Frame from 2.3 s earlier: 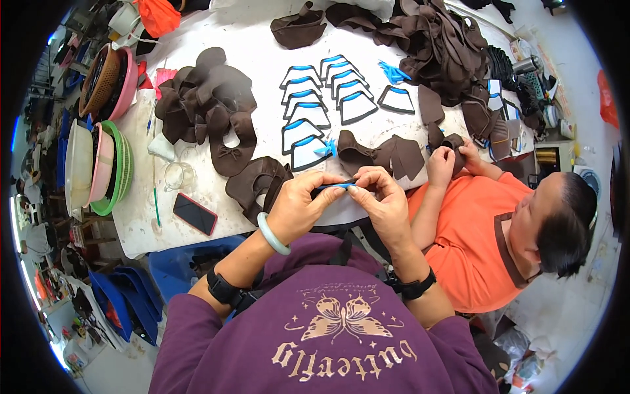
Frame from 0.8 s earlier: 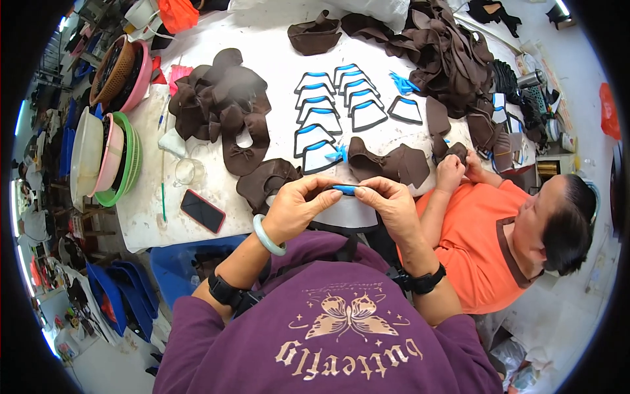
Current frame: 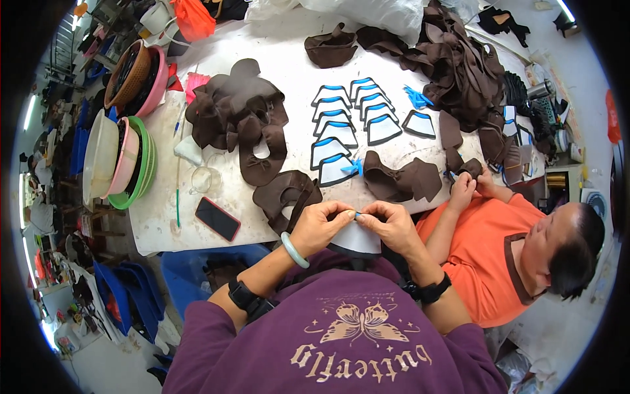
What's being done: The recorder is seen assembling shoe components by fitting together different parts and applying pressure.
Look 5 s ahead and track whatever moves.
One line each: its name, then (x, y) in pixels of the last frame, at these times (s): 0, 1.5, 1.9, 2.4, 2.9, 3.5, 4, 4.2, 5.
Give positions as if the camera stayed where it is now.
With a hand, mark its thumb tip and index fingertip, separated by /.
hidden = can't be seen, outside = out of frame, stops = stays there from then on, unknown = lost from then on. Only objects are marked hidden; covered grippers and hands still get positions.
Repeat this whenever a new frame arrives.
white mesh shoe panel with dark border and blue strip: (354, 236) (366, 203) (362, 202) (356, 205) (349, 199) (349, 190) (347, 182) (352, 186) (370, 204)
left hand: (349, 214)/(351, 213) (334, 211)/(337, 200) (330, 196)/(336, 193) (327, 194)/(330, 199) (320, 190)/(322, 199) (351, 213)/(361, 214) (348, 204)/(355, 207) (345, 205)/(357, 213) (354, 225)/(349, 212)
right hand: (360, 218)/(360, 216) (385, 200)/(381, 199) (381, 207)/(380, 208) (377, 208)/(379, 214) (389, 205)/(375, 220) (383, 212)/(372, 215) (379, 219)/(371, 217) (377, 220)/(367, 216) (376, 221)/(376, 222)

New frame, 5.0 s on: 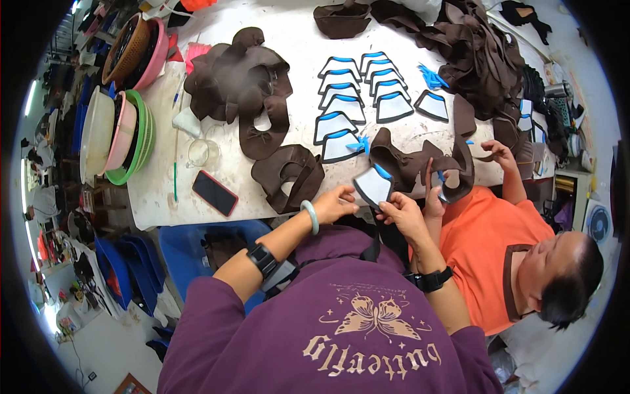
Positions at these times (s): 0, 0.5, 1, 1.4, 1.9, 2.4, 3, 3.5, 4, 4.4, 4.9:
white mesh shoe panel with dark border and blue strip: (374, 185) (356, 184) (355, 182) (359, 181) (377, 199) stops
white mesh shoe panel with dark border and blue strip: (340, 147) (340, 147) (345, 140) (329, 124) (338, 138) (336, 140) (430, 154) (430, 171) (413, 180) (430, 184) (429, 175)
small bunch of blue strips: (359, 145) (359, 145) (359, 145) (337, 143) (356, 152) (424, 129) (440, 113) stops
left hand: (356, 206)/(352, 191) (321, 171)/(316, 159) (327, 161)/(319, 159) (300, 135)/(302, 131) (293, 137)/(299, 133) (273, 141)/(283, 137) (294, 134)/(309, 131) (300, 152)/(316, 148) (300, 159)/(312, 150) (310, 167)/(322, 160) (317, 166)/(328, 163)
right hand: (380, 204)/(380, 205) (372, 199)/(374, 197) (374, 196)/(380, 187) (368, 184)/(373, 173) (350, 153)/(352, 147) (417, 133)/(427, 122) (389, 173)/(380, 164) (402, 166)/(392, 154) (396, 172)/(386, 160) (409, 166)/(397, 157) (409, 168)/(400, 158)

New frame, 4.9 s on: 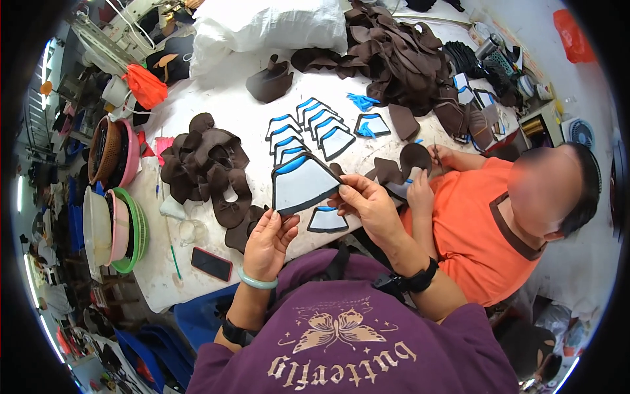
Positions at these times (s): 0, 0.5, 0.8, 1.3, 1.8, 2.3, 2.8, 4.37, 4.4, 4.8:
white mesh shoe panel with dark border and blue strip: (302, 184) (306, 185) (305, 186) (310, 198) (304, 196) (322, 204) (316, 218) (311, 223) stops
left hand: (273, 213)/(282, 208) (271, 209)/(280, 203) (270, 208)/(279, 201) (289, 211)/(296, 205) (308, 213)/(307, 205) (312, 200)/(326, 199) (306, 198)/(318, 199) (305, 237)/(309, 237) stops
right hand: (343, 187)/(334, 182) (347, 194)/(339, 188) (347, 198)/(339, 192) (327, 205)/(325, 197) (321, 211)/(319, 206) (337, 194)/(327, 196) (332, 224)/(327, 221) (318, 224)/(321, 212) stops

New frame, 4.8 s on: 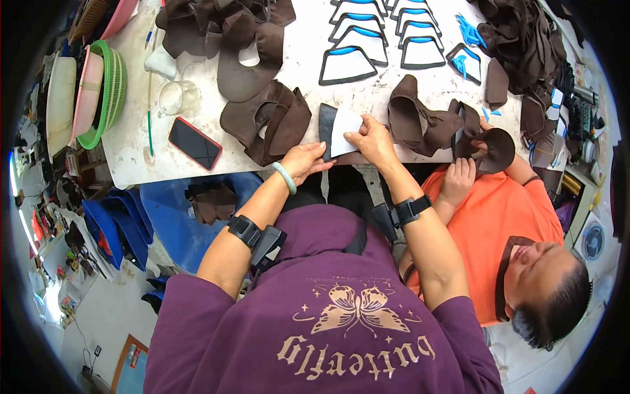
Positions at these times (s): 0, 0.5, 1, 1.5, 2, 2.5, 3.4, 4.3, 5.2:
white mesh shoe panel with dark border and blue strip: (340, 131) (337, 131) (337, 131) (333, 137) (332, 142) (331, 142) (332, 142) (349, 144) (358, 159)
left hand: (325, 143)/(331, 147) (324, 143)/(331, 148) (326, 144)/(333, 149) (329, 157)/(331, 154) (330, 166)/(331, 170) (328, 167)/(328, 174) (328, 158)/(331, 132) (356, 141)/(357, 121) (371, 167)/(374, 155)
right hand: (345, 134)/(358, 118) (341, 137)/(350, 121) (339, 137)/(348, 122) (337, 143)/(343, 134) (336, 149)/(346, 140) (336, 149)/(345, 141) (344, 168)/(341, 144) (368, 157)/(362, 154) (391, 171)/(392, 161)

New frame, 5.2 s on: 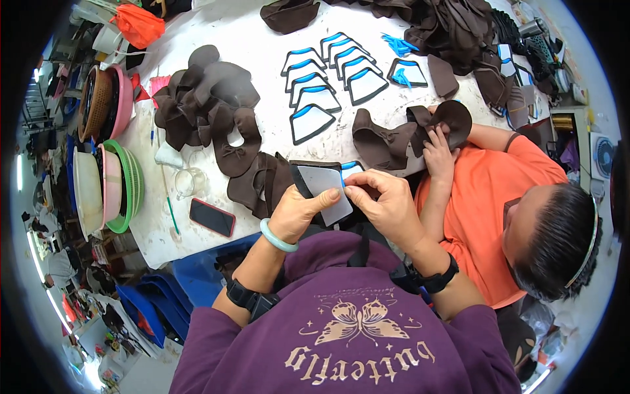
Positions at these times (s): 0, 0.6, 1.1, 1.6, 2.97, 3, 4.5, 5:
white mesh shoe panel with dark border and blue strip: (324, 189) (325, 189) (327, 196) (327, 201) (342, 204) (342, 205) (326, 189) (327, 191)
left hand: (335, 192)/(339, 183) (337, 192)/(342, 188) (340, 201)/(343, 195) (332, 195)/(333, 195) (341, 203)/(342, 186) (339, 203)/(341, 186) (332, 187)/(334, 182) (330, 188)/(332, 181)
right hand: (350, 189)/(349, 182) (353, 190)/(352, 183) (355, 197)/(352, 190) (353, 200)/(354, 191) (356, 199)/(358, 193) (356, 197)/(358, 192) (352, 181)/(349, 172) (365, 172)/(361, 166)

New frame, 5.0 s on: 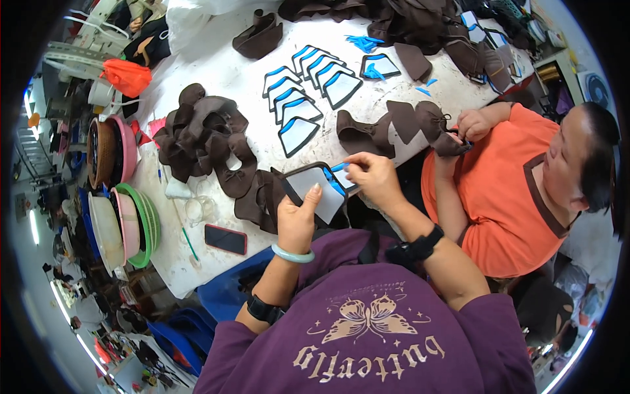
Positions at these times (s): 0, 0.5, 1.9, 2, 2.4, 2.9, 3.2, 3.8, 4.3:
white mesh shoe panel with dark border and blue strip: (316, 190) (312, 192) (307, 209) (308, 211) (290, 224) (309, 237) (341, 259) (347, 260) (350, 257)
left hand: (317, 187)/(319, 181) (315, 187)/(319, 181) (304, 198)/(305, 185) (308, 205)/(309, 193) (283, 215)/(287, 203) (291, 234)/(303, 218) (303, 251)/(319, 239) (335, 253)/(337, 238) (341, 254)/(347, 250)
right hand: (351, 166)/(347, 162) (335, 185)/(338, 178) (323, 196)/(323, 191) (323, 201)/(325, 201) (344, 182)/(345, 182) (331, 231)/(329, 226) (354, 243)/(350, 238) (346, 253)/(345, 241) (353, 259)/(352, 252)

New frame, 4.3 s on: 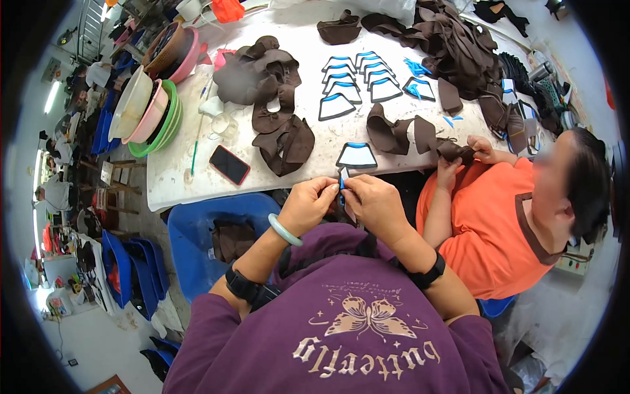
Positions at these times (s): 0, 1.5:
right hand: (346, 191)/(347, 186) (357, 179)/(355, 175)

